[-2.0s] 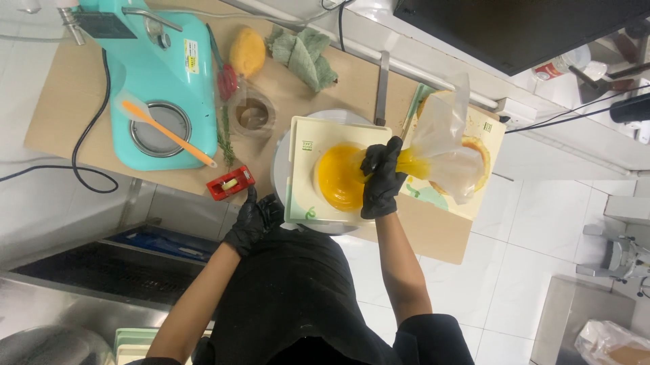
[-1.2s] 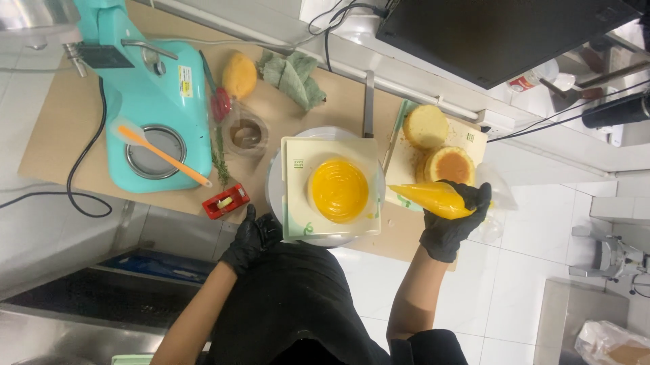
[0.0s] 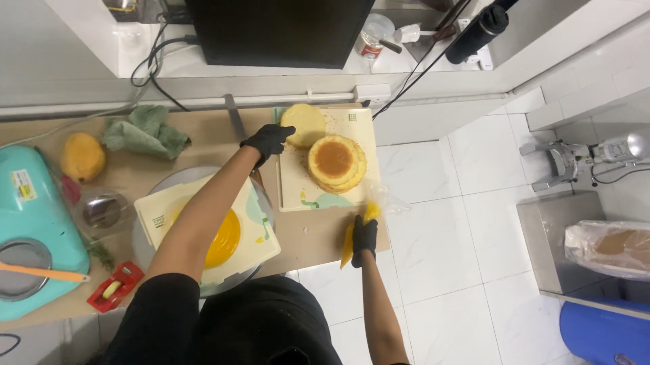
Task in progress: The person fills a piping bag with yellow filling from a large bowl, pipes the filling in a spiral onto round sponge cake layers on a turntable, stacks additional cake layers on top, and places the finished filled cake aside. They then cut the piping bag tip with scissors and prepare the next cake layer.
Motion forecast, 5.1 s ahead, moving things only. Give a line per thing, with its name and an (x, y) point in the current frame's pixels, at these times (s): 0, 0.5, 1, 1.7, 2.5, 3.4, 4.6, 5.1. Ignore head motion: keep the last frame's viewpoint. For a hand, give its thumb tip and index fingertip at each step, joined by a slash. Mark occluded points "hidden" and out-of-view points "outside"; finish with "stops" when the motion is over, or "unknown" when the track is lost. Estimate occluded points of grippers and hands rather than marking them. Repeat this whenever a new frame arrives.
piping bag with yellow filling: (357, 229) (362, 221) (358, 228) (345, 226) stops
sponge layer with brown center and pale rim: (333, 159) (341, 163) (326, 122) (164, 218) (192, 224) (196, 227) (191, 226) (189, 224)
golden-topped sponge layer: hidden hidden (337, 167) (333, 155) (324, 159) stops
left hand: (293, 129)/(289, 137) (330, 157)/(322, 155) (306, 118)/(309, 110) (136, 233)/(139, 211) (176, 232)/(164, 201) (183, 224)/(171, 198) (177, 218)/(166, 195) (174, 214)/(155, 187)
right hand: (357, 215)/(368, 220) (373, 206)/(371, 208) (375, 214)/(376, 222) (347, 156)/(346, 159) (222, 209)/(221, 182) (219, 205)/(218, 184) (220, 199)/(218, 179) (216, 197)/(214, 176)

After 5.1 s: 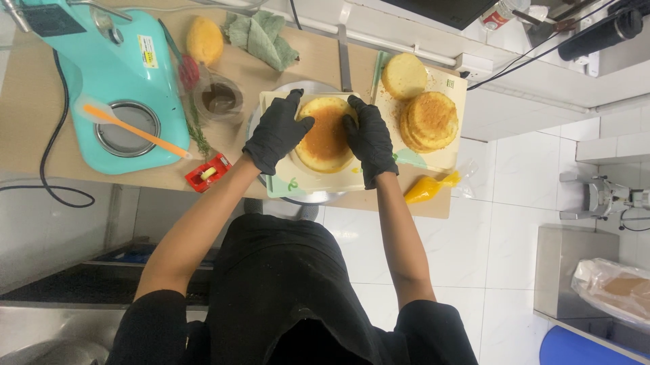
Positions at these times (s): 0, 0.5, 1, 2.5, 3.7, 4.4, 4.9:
sponge layer with brown center and pale rim: (325, 134) (345, 106) (408, 72) (402, 76) (174, 79) (222, 135) (228, 137)
golden-topped sponge layer: (433, 118) (433, 118) (433, 118) (441, 110) (339, 128) (328, 126) (325, 125)
small pale sponge layer: (404, 75) (404, 75) (404, 75) (404, 84) (192, 114) (229, 166) (237, 166)
left hand: (311, 122)/(299, 91) (331, 73)/(335, 84) (397, 58)/(393, 62) (404, 69)/(387, 68) (159, 92)/(161, 77) (211, 151)/(208, 137) (218, 153)/(217, 141)
right hand: (347, 119)/(353, 99) (388, 97)/(383, 86) (441, 201)/(435, 193) (452, 120)/(444, 116) (354, 125)/(350, 103) (344, 118)/(335, 94) (341, 117)/(344, 87)

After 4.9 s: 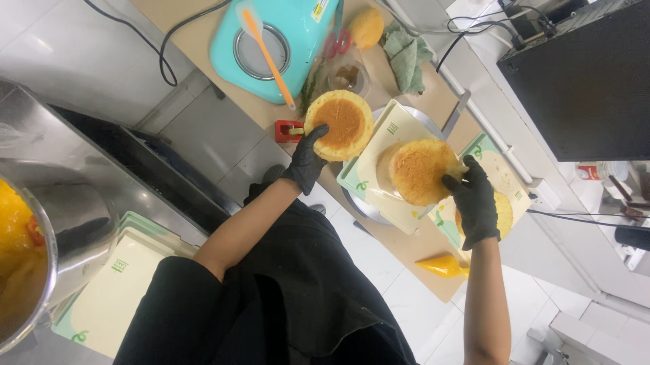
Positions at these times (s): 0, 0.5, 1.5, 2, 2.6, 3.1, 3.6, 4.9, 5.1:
piping bag with yellow filling: (446, 266) (446, 266) (446, 266) (446, 266) (446, 266) (446, 266) (453, 273) (483, 312) (489, 312)
sponge layer with brown center and pale rim: (339, 124) (336, 119) (334, 117) (332, 119) (326, 113) (364, 82) (512, 171) (502, 178) (502, 178)
golden-topped sponge layer: (425, 172) (420, 171) (413, 172) (410, 173) (411, 174) (404, 175) (393, 176) (394, 181) (393, 183)
small pale sponge layer: (340, 153) (352, 141) (354, 133) (353, 134) (346, 131) (381, 109) (493, 168) (483, 177) (483, 177)
left hand: (324, 131)/(326, 119) (323, 124)/(331, 117) (322, 123)/(339, 123) (324, 124)/(338, 123) (318, 118)/(333, 115) (356, 86)/(366, 82) (523, 166)/(517, 160) (396, 205)/(420, 163) (393, 207)/(419, 165)
right hand: (447, 177)/(464, 156) (432, 178)/(456, 161) (428, 184)/(443, 164) (410, 176)/(438, 156) (402, 189)/(424, 151) (413, 206)/(414, 158) (474, 269)/(468, 264) (523, 316)/(514, 296) (529, 332)/(530, 314)

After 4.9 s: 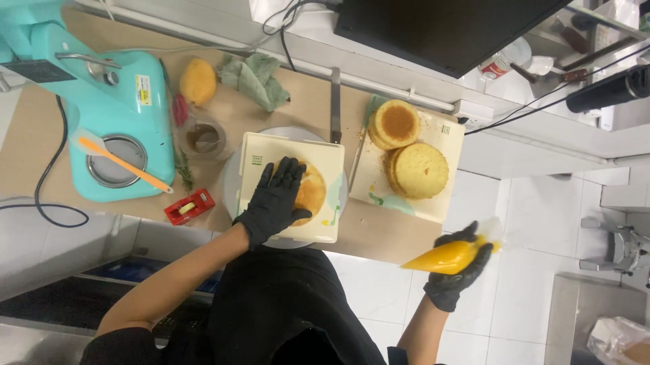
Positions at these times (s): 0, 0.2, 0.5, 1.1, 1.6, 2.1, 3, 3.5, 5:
piping bag with yellow filling: (451, 258) (451, 257) (427, 270) (398, 246) (389, 236) (409, 243) (410, 246) (421, 248) (426, 212)
left hand: (307, 213)/(301, 165) (307, 217)/(303, 167) (303, 223)/(307, 170) (297, 163)/(310, 156) (299, 155)/(311, 152) (310, 221)/(330, 197) (316, 172)/(322, 165) (378, 158)/(386, 142) (344, 292)/(368, 255)
right hand: (485, 242)/(465, 229) (489, 259)/(483, 240) (464, 260)/(441, 257) (427, 224)/(414, 217) (410, 216)/(395, 207) (434, 232)/(428, 227) (433, 237)/(429, 230) (450, 241)/(439, 234) (452, 212)/(443, 199)

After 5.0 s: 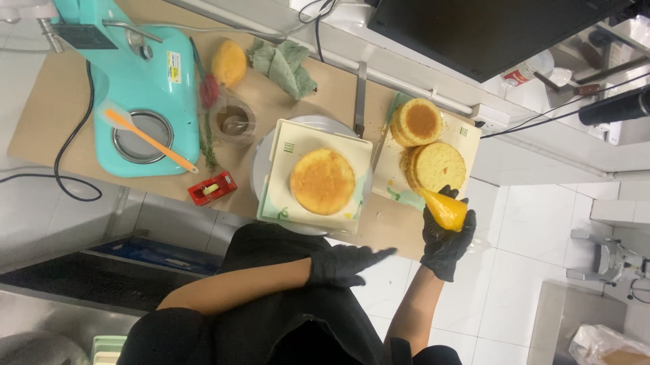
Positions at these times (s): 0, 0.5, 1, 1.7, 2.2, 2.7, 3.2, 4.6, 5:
piping bag with yellow filling: (447, 211) (374, 186) (359, 172) (359, 177) (370, 175) (379, 178) (375, 181) (380, 173) (387, 174)
cream and green cutting board: (315, 177) (315, 177) (316, 181) (311, 171) (316, 164) (316, 161) (316, 170) stops
layered cake with yellow filling: (322, 181) (322, 181) (319, 179) (316, 163) (325, 156) (330, 164) (325, 173) (320, 157) (329, 159)
golden-topped sponge layer: (323, 180) (323, 180) (318, 177) (317, 161) (326, 154) (331, 162) (324, 171) (319, 155) (329, 157)
left hand: (362, 285)/(386, 251) (306, 240)/(308, 239) (252, 202)/(269, 208) (244, 196)/(276, 202) (247, 197)/(278, 205) (230, 193)/(264, 194) (231, 192)/(265, 193) (236, 190)/(273, 195) (241, 194)/(274, 201)
right hand: (472, 212)/(464, 199) (392, 166)/(381, 167) (354, 150)/(337, 171) (353, 154)/(335, 175) (369, 152)/(353, 174) (377, 156)/(359, 176) (367, 160)/(350, 182) (371, 151)/(357, 174) (379, 153)/(363, 175)

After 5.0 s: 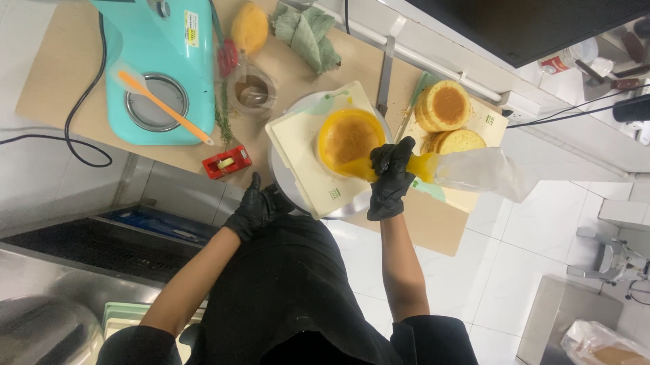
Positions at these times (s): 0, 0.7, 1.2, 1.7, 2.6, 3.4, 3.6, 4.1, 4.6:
piping bag with yellow filling: (414, 166) (415, 179) (414, 178) (418, 169) (430, 162) (430, 161) (429, 157) (419, 148) (425, 134)
layered cake with yellow filling: (351, 144) (350, 156) (340, 159) (333, 149) (349, 143) (352, 159) (350, 161) (341, 160) (338, 149)
golden-topped sponge layer: (351, 142) (350, 154) (340, 157) (333, 147) (349, 142) (352, 158) (350, 160) (341, 158) (340, 149)
left hand: (255, 172)/(287, 182) (263, 173)/(294, 185) (263, 175)/(295, 187) (255, 170)/(285, 171) (237, 159)/(271, 161) (240, 160)/(273, 163) (257, 176)/(290, 186) (258, 171)/(289, 179) (237, 160)/(273, 159)
right hand: (409, 143)/(388, 165) (408, 155)/(392, 174) (405, 154)/(388, 174) (408, 147)/(392, 167) (425, 143)/(414, 138) (425, 137)/(421, 139) (416, 140)/(417, 133) (389, 141)/(404, 121) (402, 118)/(413, 104)

